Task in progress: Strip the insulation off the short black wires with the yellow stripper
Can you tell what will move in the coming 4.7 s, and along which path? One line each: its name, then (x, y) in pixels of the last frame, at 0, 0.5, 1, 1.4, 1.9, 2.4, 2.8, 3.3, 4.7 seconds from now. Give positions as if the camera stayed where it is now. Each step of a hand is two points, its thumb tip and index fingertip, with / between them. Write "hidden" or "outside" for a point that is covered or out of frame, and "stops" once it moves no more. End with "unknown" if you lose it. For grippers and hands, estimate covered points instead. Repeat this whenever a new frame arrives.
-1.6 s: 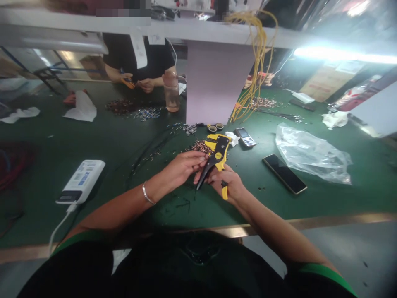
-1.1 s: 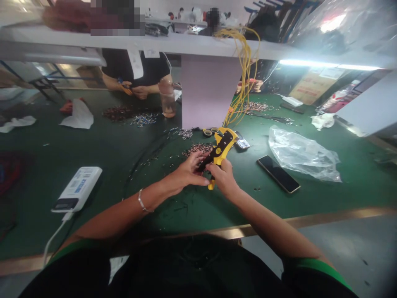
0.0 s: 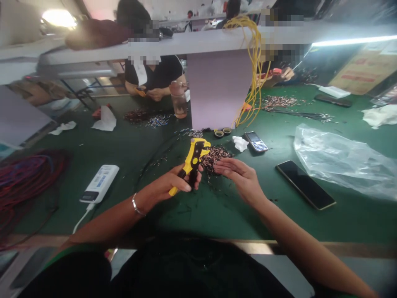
yellow and black wire stripper: (194, 161) (188, 166) (188, 171) (189, 172) stops
left hand: (187, 190)/(200, 170) (179, 191)/(196, 176) (177, 196)/(198, 182) (177, 198)/(199, 182) (177, 200)/(200, 184) (177, 199)/(200, 183) (179, 201)/(198, 187) (182, 198)/(194, 187) (182, 197)/(196, 186)
right hand: (224, 169)/(222, 162) (219, 166)/(215, 160) (220, 170)/(212, 165) (218, 171)/(211, 169) stops

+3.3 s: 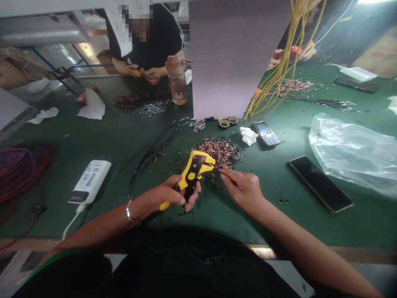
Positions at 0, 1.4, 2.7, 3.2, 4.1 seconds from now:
left hand: (184, 205)/(198, 191) (185, 206)/(200, 190) (191, 205)/(196, 200) (192, 207)/(195, 201) (189, 211)/(195, 199)

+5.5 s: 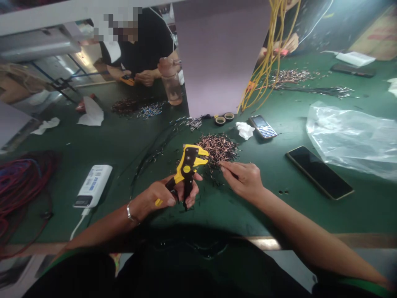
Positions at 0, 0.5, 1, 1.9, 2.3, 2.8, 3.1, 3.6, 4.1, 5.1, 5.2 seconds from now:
yellow and black wire stripper: (186, 169) (189, 173) (189, 175) (188, 175) (187, 174) (189, 177) (190, 175) (187, 174) (180, 165) (188, 172) (189, 174)
short black wire: (220, 164) (218, 165) (218, 166) (218, 168) (218, 168) (217, 167) (218, 166) (216, 166) (215, 166) (211, 181) (209, 182)
left hand: (171, 206)/(198, 180) (175, 210)/(203, 183) (179, 209)/(202, 186) (182, 208)/(195, 193) (188, 204)/(195, 192) (193, 199)/(195, 190) (194, 195)/(196, 188) (194, 194)/(189, 190) (187, 189)/(189, 179) (187, 201)/(198, 184) (189, 204)/(199, 186)
right hand: (224, 168)/(215, 166) (223, 170)/(214, 167) (223, 171)/(214, 169) (222, 172)/(213, 170) (222, 172)/(213, 170) (222, 171)/(214, 169) (221, 171)/(214, 168) (221, 171)/(213, 168) (222, 171)/(213, 168) (214, 177)/(214, 186) (212, 178)/(212, 186)

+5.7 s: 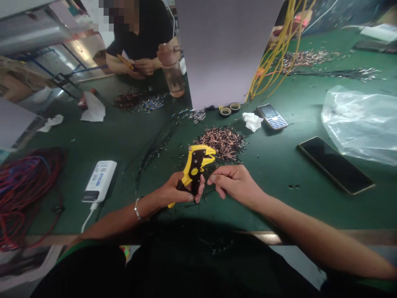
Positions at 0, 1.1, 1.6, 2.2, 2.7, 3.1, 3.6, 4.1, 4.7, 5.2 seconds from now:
yellow and black wire stripper: (194, 171) (193, 170) (189, 165) (188, 158) (185, 158) (186, 162) (187, 166) stops
short black wire: (209, 187) (210, 200) (221, 190) (236, 188) (228, 181) stops
left hand: (197, 201)/(203, 188) (201, 190)/(196, 186) (194, 191)/(196, 178) (189, 174)/(188, 169) (179, 178)/(197, 171) (175, 182)/(199, 180) (176, 186)/(200, 186) (178, 188)/(196, 188) (180, 190)/(194, 188) (185, 193)/(193, 190)
right hand: (212, 178)/(210, 188) (208, 177)/(206, 185) (213, 170)/(212, 177) (225, 169)/(222, 171) (222, 167)/(219, 170) stops

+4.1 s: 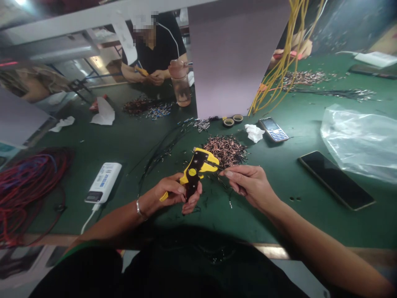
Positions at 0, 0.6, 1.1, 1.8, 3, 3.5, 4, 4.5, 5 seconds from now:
yellow and black wire stripper: (192, 172) (191, 173) (191, 174) (196, 184) (210, 182) (213, 176) (213, 175) (205, 170) (198, 162)
short black wire: (230, 187) (231, 188) (230, 187) (226, 178) hidden hidden hidden hidden hidden
left hand: (183, 192)/(200, 193) (184, 195)/(198, 194) (189, 197)/(197, 195) (194, 211)/(198, 201) (209, 207)/(210, 197) (217, 206)/(213, 196) (215, 209)/(212, 194) (207, 199)/(205, 187) (203, 195)/(204, 182)
right hand: (226, 173)/(221, 174) (226, 173)/(221, 175) (226, 174)/(222, 176) (222, 186)/(219, 181) unknown

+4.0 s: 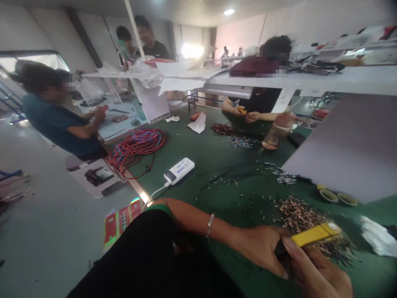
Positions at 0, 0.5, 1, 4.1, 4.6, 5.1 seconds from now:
yellow and black wire stripper: (301, 239) (296, 227) (300, 215) (307, 249) (302, 226) (303, 223)
left hand: (284, 281)/(286, 258) (289, 261)/(286, 245) (296, 255)/(295, 239) (271, 282)/(290, 286) (279, 258)/(307, 261) (273, 250)/(311, 261)
right hand: (284, 239)/(291, 261) (287, 233)/(288, 251) (372, 254)/(363, 237) unknown

